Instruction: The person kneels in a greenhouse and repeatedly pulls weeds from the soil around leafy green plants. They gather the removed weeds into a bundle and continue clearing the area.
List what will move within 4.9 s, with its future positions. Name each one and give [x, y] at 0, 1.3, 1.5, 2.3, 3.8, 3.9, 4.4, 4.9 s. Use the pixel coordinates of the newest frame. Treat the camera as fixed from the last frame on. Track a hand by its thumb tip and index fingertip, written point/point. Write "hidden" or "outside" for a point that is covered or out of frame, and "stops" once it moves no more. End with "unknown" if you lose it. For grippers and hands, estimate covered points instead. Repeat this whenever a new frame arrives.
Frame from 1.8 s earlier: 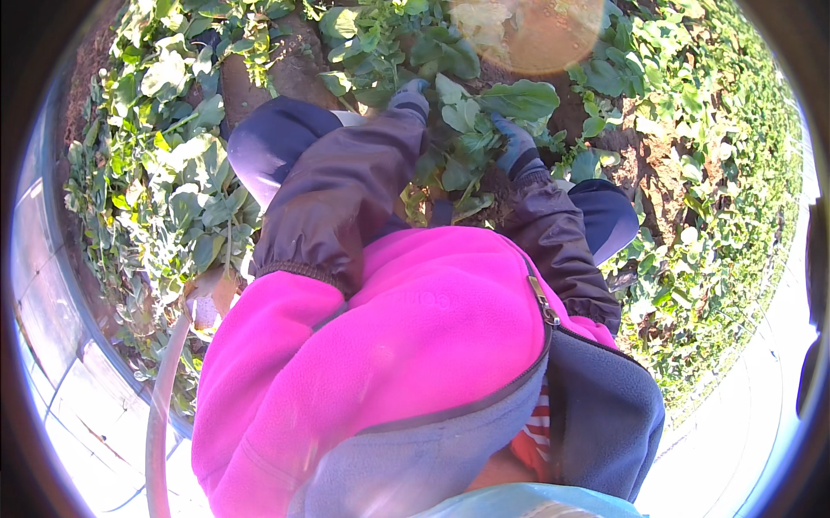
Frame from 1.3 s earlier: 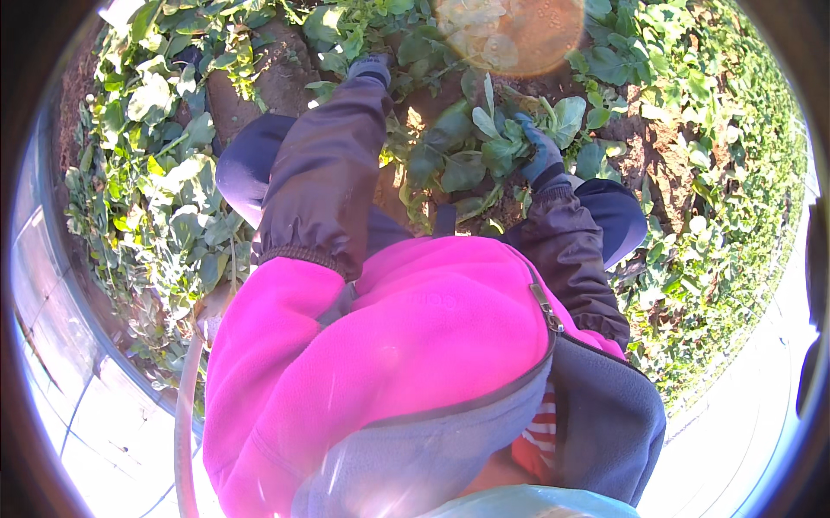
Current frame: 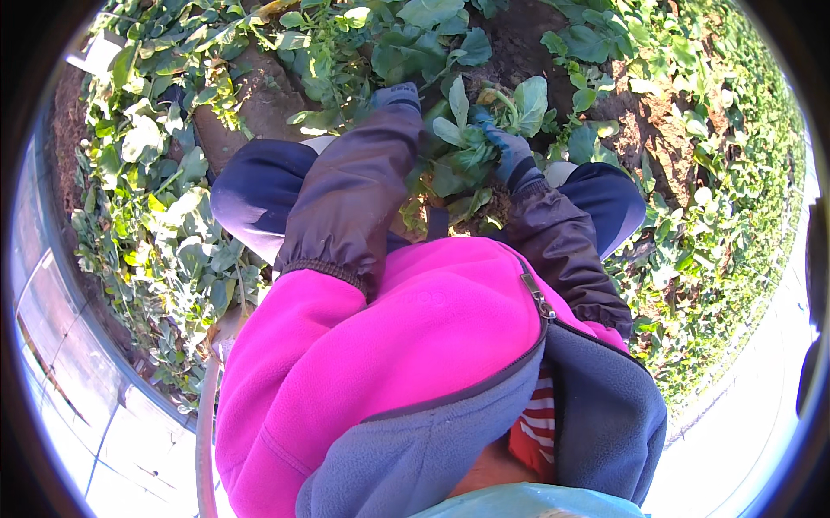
bunch of leafy greens: [482, 132] [526, 48] [526, 39] [556, 28] [500, 25] [499, 26] [504, 26] [516, 3]
light green leafy weed: hidden hidden hidden hidden [338, 85] [338, 85] [335, 85] [307, 90]
left hand: [412, 102]/[407, 92] outside outside [242, 111]/[243, 105] [387, 91]/[382, 80] [387, 94]/[382, 86] [362, 102]/[352, 97] [296, 74]/[298, 75]
right hand: [484, 154]/[481, 127] [494, 81]/[480, 55] [539, 26]/[527, 13] outside outside outside outside outside

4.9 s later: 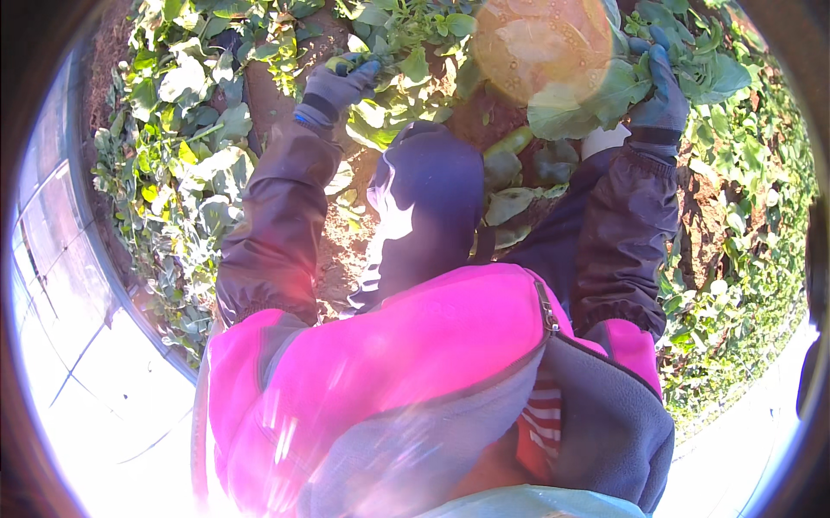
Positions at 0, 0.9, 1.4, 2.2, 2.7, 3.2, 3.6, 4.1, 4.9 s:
light green leafy weed: [383, 84] [88, 183] hidden hidden hidden hidden hidden hidden hidden
small green weed: hidden [396, 84] [396, 84] [366, 93] [108, 172] hidden hidden hidden hidden
small green weed: hidden hidden hidden hidden [418, 107] [418, 107] [418, 107] [414, 107] [96, 164]
left hand: [374, 61]/[374, 60] [104, 151]/[90, 161] [417, 60]/[412, 55] [375, 89]/[373, 82] [119, 163]/[118, 169] [353, 128]/[358, 119] [428, 141]/[445, 127] [418, 156]/[428, 146] [121, 132]/[109, 132]
right hand: [658, 50]/[647, 30] [561, 24]/outside [624, 79]/[602, 64] [618, 72]/[603, 61] [628, 80]/[614, 69] [513, 143]/[512, 141] [488, 172]/[482, 143] [491, 166]/[483, 146] [500, 155]/[494, 132]

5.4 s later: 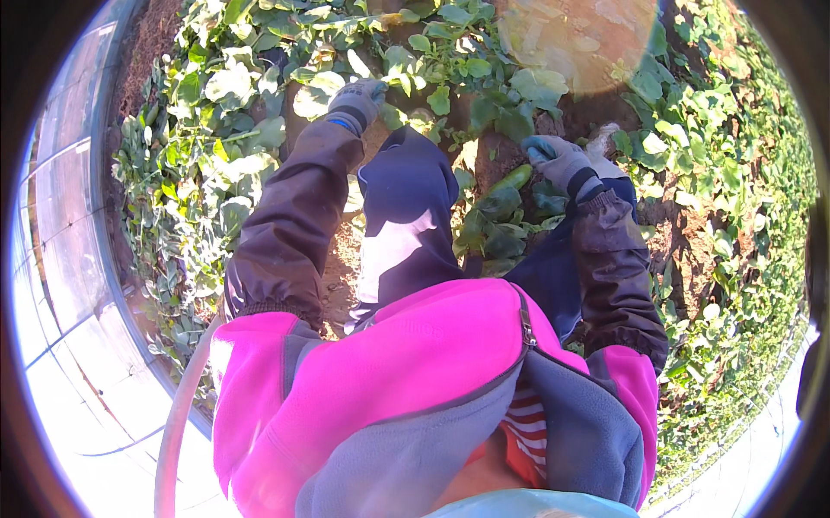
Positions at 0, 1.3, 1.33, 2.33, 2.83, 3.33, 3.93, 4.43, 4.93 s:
green leafy weed: [412, 75] [319, 56] [322, 54] hidden hidden hidden hidden hidden hidden
green leafy weed: hidden [435, 58] [435, 58] [417, 53] outside hidden hidden hidden hidden
green leafy sprig: hidden hidden hidden hidden hidden hidden [495, 41] outside hidden
left hand: [377, 91]/[381, 82] [396, 73]/[392, 68] [389, 69]/[387, 61] [411, 87]/[405, 73] outside [620, 36]/[623, 27] [475, 85]/[481, 73] [452, 16]/[448, 14] [556, 48]/[538, 43]
right hand: [531, 149]/[527, 140] [540, 67]/[539, 55] [541, 66]/[539, 55] [549, 61]/[545, 50] [558, 39]/[554, 29] [604, 50]/[603, 38] [636, 59]/[635, 50] [626, 57]/[626, 46] [604, 47]/[602, 36]

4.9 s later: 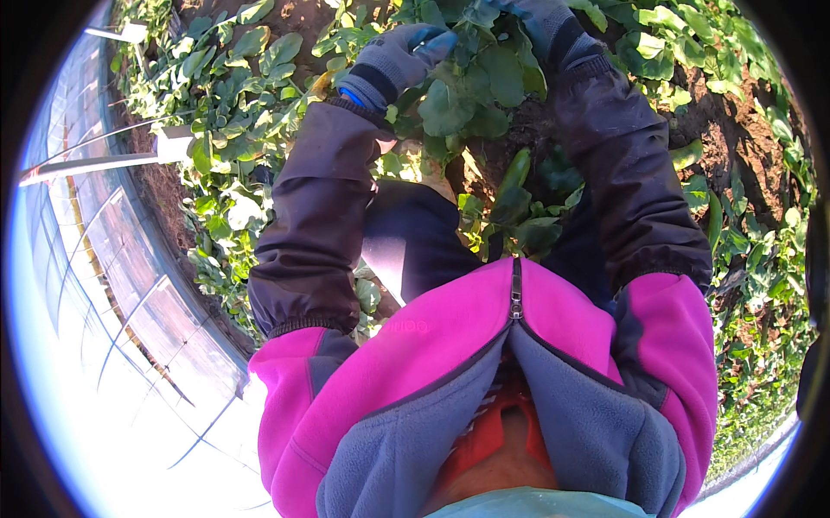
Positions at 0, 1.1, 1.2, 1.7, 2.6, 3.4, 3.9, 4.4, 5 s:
bundle of broad-leaved weeds: [486, 52] [533, 17] [535, 26] [600, 27] [587, 23] [597, 42] [577, 40] [570, 29] [581, 34]
left hand: [443, 36]/[431, 38] [519, 21]/outside [522, 15]/outside [462, 43]/[450, 30] outside [499, 50]/[502, 41] outside [507, 27]/[499, 21] [458, 31]/[445, 6]

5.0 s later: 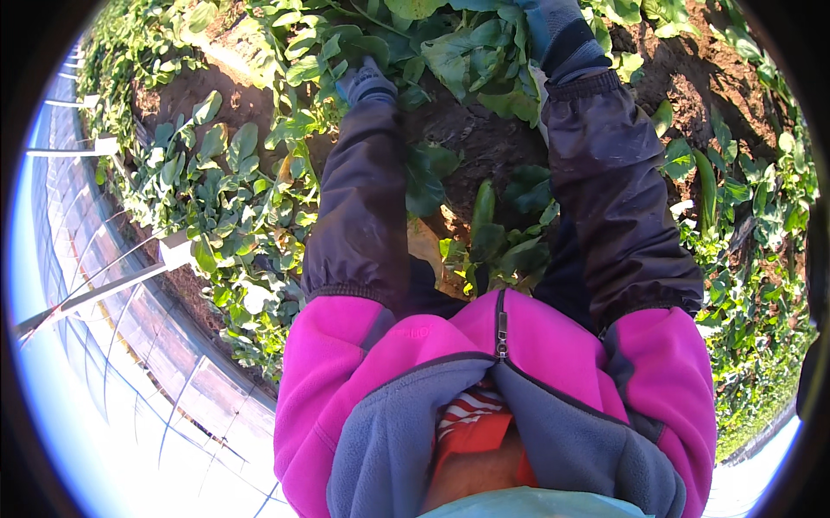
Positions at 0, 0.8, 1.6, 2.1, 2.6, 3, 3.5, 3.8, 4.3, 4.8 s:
bundle of broad-leaved weeds: [486, 54] [486, 50] [443, 24] [466, 15] [452, 26] [463, 28] [466, 34] [428, 48] [388, 35] [257, 227]
left hand: [388, 81]/[368, 59] [387, 82]/[381, 57] outside [363, 118]/[361, 108] [339, 101]/[335, 97] [351, 115]/[341, 111] [356, 155]/[344, 151] [260, 117]/[250, 127] [402, 11]/outside [207, 229]/[194, 230]
right hand: outside outside [460, 3]/outside outside outside outside outside [439, 20]/[421, 4] [420, 39]/[391, 36] [367, 118]/[339, 87]

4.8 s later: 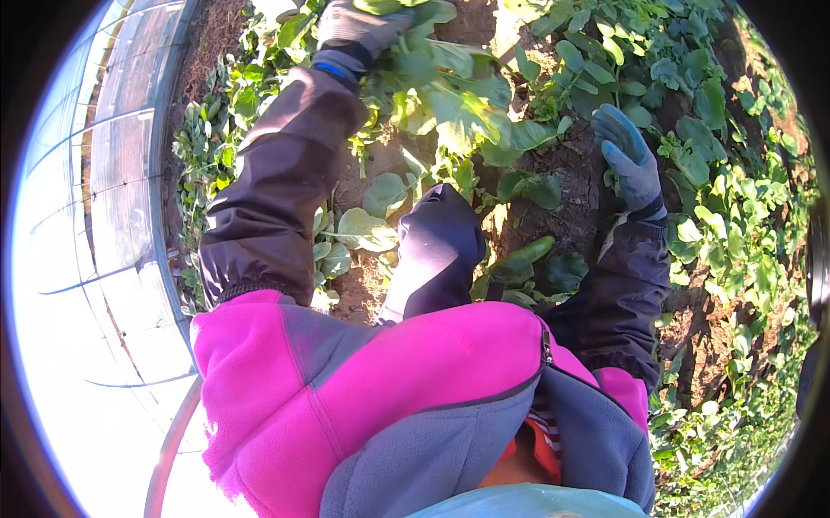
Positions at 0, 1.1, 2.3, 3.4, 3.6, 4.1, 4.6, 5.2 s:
large pale-leaved plant: [348, 236] [348, 236] [348, 236] [348, 236] [348, 236] [348, 236] [327, 212] [234, 217]
left hand: [413, 17]/[386, 1] [436, 96]/[440, 89] [446, 97]/[449, 87] [414, 72]/[418, 71] [432, 93]/[437, 79] [272, 195]/[233, 190] [340, 229]/[317, 221] [194, 200]/[166, 208]
right hand: [606, 145]/[608, 109] [627, 134]/[631, 121] [598, 147]/[602, 142] [621, 144]/[621, 146] [472, 94]/[479, 90] [329, 145]/[324, 140] [338, 159]/[334, 152] [333, 150]/[328, 144]

